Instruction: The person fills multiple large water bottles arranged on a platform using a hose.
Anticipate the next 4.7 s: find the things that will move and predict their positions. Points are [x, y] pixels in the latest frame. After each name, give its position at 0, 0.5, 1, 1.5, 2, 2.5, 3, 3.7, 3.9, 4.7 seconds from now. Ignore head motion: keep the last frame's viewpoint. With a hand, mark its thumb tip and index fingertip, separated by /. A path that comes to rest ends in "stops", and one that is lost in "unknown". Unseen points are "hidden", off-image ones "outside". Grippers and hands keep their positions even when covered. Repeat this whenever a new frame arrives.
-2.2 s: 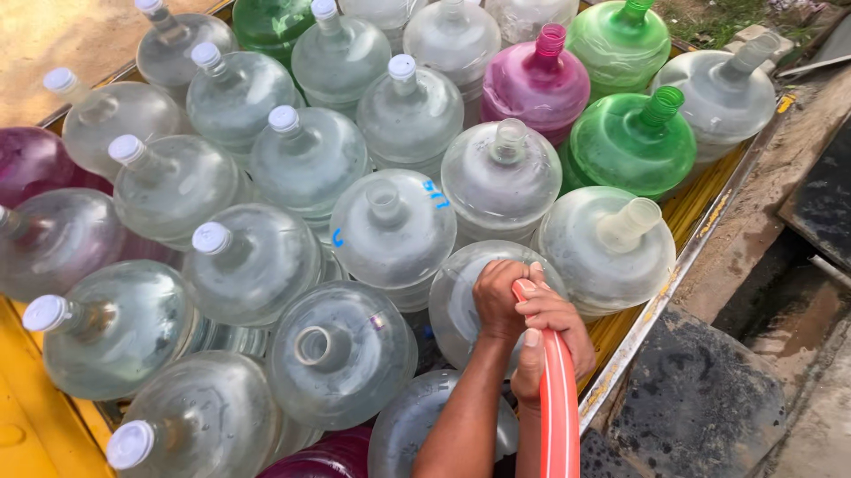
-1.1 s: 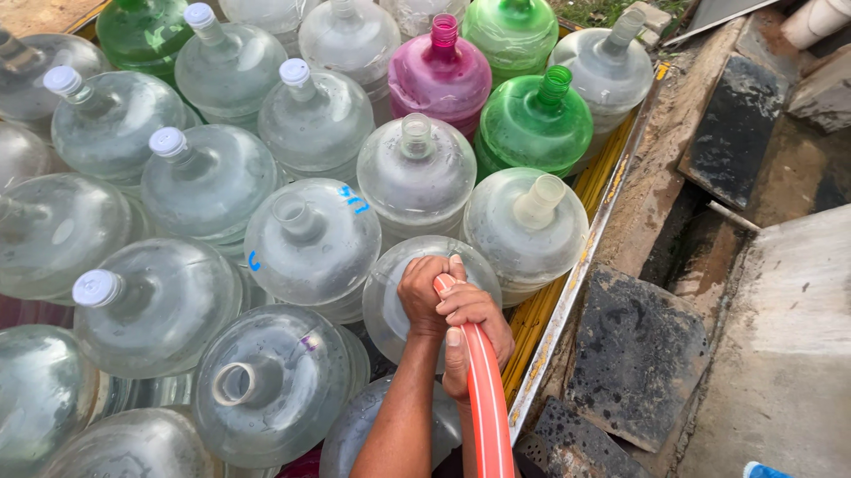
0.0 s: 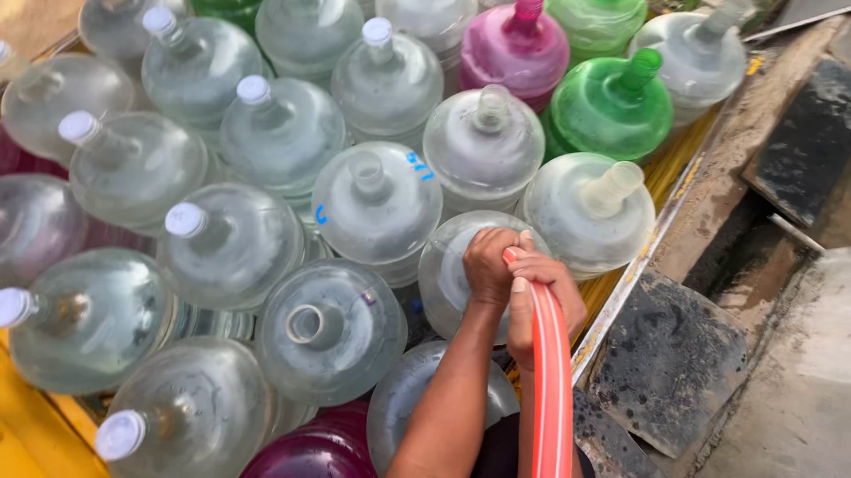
orange hose with white stripes: [552, 358] [539, 352] [555, 357] [534, 321] [506, 292] [540, 369] [558, 355] [562, 363] [556, 360] [527, 368]
left hand: [524, 243]/[514, 251] [512, 246]/[504, 253] [449, 296]/[447, 267] [421, 319]/[422, 306] [430, 335]/[432, 321] [396, 292]/[399, 265] [524, 254]/[501, 263] [515, 249]/[503, 267] [513, 247]/[500, 266] [513, 233]/[500, 252]
right hand: [522, 280]/[518, 274] [504, 274]/[500, 267] [522, 277]/[519, 274] [510, 303]/[515, 289] [492, 303]/[492, 315] [500, 302]/[509, 288] [535, 327]/[521, 297] [522, 301]/[512, 295] [520, 300]/[510, 294] [502, 373]/[520, 336]

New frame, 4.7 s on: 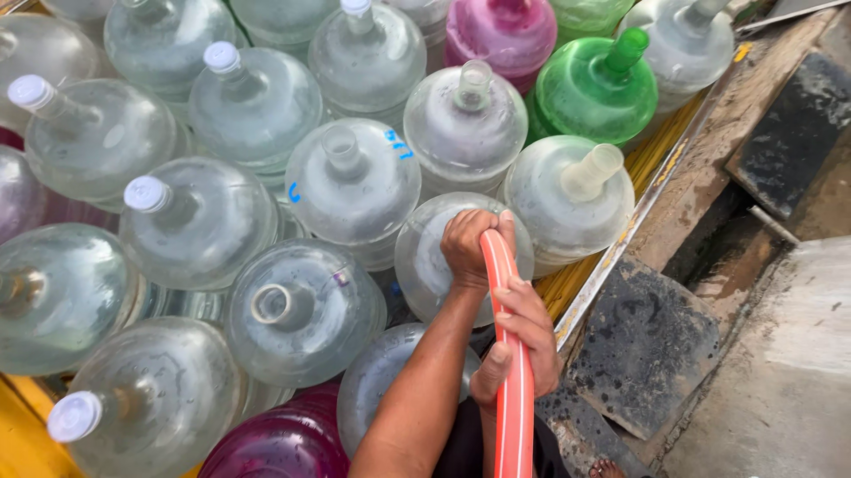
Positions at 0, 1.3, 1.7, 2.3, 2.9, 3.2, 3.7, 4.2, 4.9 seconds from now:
orange hose with white stripes: [513, 348] [543, 334] [545, 335] [547, 332] [549, 337] [547, 338] [547, 338] [538, 342] [532, 341]
left hand: [506, 214]/[492, 233] [507, 219]/[494, 237] [508, 217]/[494, 237] [508, 216]/[494, 237] [509, 218]/[494, 239] [508, 219]/[494, 238] [510, 220]/[496, 239] [509, 219]/[493, 238] [510, 255]/[487, 249]
right hand: [493, 351]/[512, 316] [516, 308]/[513, 310] [518, 308]/[517, 308] [519, 307]/[517, 308] [519, 307]/[518, 309] [516, 309]/[517, 307] [521, 307]/[520, 306] [514, 313]/[518, 310] [508, 320]/[511, 313]

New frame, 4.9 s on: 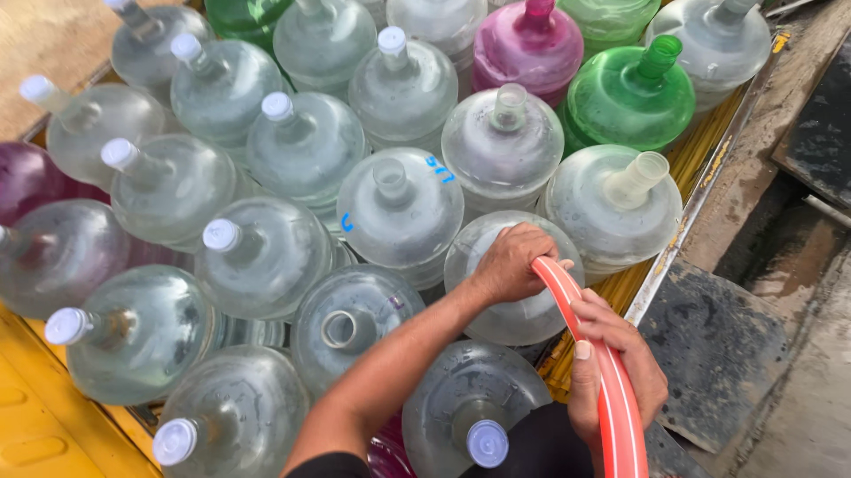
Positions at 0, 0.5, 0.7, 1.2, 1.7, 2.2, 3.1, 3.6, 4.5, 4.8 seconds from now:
orange hose with white stripes: [605, 358] [600, 344] [600, 338] [617, 358] [616, 367] [602, 358] [608, 357] [573, 394] [591, 353] [636, 343]
left hand: [570, 271]/[547, 265] [584, 277]/[559, 271] [586, 274]/[562, 269] [588, 283]/[566, 278] [590, 285]/[565, 279] [587, 292]/[565, 281] [591, 297]/[566, 286] [588, 296]/[569, 291] [587, 279]/[567, 279] [597, 281]/[576, 283]
right hand: [583, 339]/[585, 332] [581, 343]/[597, 318] [582, 352]/[602, 327] [603, 354]/[617, 327] [580, 350]/[601, 324] [577, 358]/[602, 335] [592, 374]/[612, 351] outside [554, 379]/[579, 359] [620, 354]/[624, 343]

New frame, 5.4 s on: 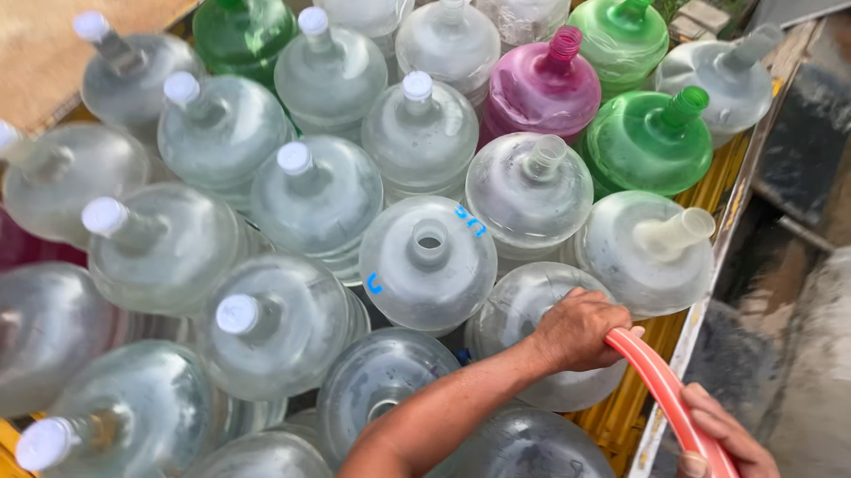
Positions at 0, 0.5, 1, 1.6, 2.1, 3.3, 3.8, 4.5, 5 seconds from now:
orange hose with white stripes: [669, 394] [689, 422] [685, 425] [684, 422] [669, 408] stops
left hand: [636, 335]/[611, 335] [642, 348]/[616, 336] [642, 348]/[615, 338] [641, 352]/[615, 341] [638, 347]/[609, 337] [637, 347]/[609, 337] [638, 350]/[609, 339] stops
right hand: [687, 441]/[688, 413] [693, 462]/[689, 415] [669, 444]/[687, 406] [671, 430]/[690, 394] [656, 426]/[678, 391] [659, 433]/[682, 394] [656, 435]/[682, 394] [653, 439]/[680, 393] [664, 445]/[688, 399]

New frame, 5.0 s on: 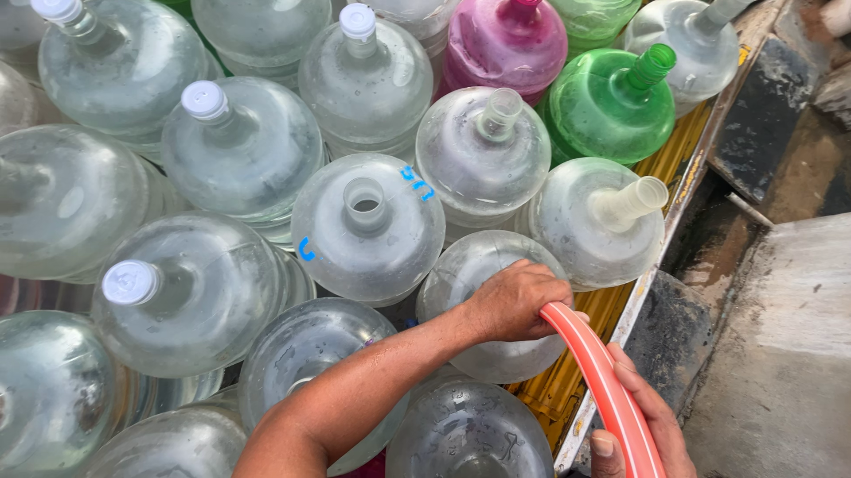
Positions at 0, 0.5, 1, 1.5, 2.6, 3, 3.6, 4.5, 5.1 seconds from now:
orange hose with white stripes: [608, 381] [603, 384] [599, 367] [598, 375] [605, 377] [601, 373] [607, 378] [580, 372] [576, 366]
left hand: [577, 326]/[555, 312] [571, 325]/[556, 310] [570, 324]/[553, 308] [564, 325]/[551, 310] [563, 327]/[553, 311] [567, 328]/[554, 311] [564, 331]/[561, 306] [559, 338]/[557, 312] [574, 328]/[548, 322]
right hand: [595, 419]/[621, 372] [585, 411]/[613, 371] [591, 409]/[614, 366] [591, 411]/[613, 372] [600, 423]/[622, 375] [590, 422]/[613, 373] [602, 431]/[625, 382] [572, 401]/[593, 355] [605, 419]/[599, 398]

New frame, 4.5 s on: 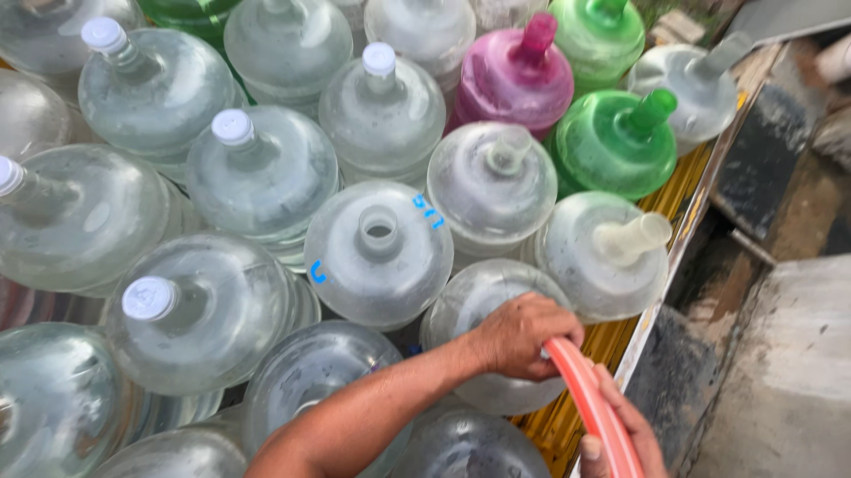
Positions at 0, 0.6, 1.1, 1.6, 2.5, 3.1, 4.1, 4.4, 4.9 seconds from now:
orange hose with white stripes: [594, 402] [590, 397] [610, 398] [614, 432] [624, 413] [632, 408] [631, 422] [627, 420] [625, 416]
left hand: [574, 367]/[571, 342] [589, 358]/[563, 351] [581, 364]/[561, 352] [582, 348]/[559, 339] stops
right hand: [586, 431]/[608, 387] [619, 453]/[613, 431] outside/[667, 465] [626, 477]/[631, 471] [637, 464]/[641, 438] [642, 467]/[642, 439] [635, 476]/[649, 435] [633, 474]/[650, 434] [630, 470]/[648, 431]

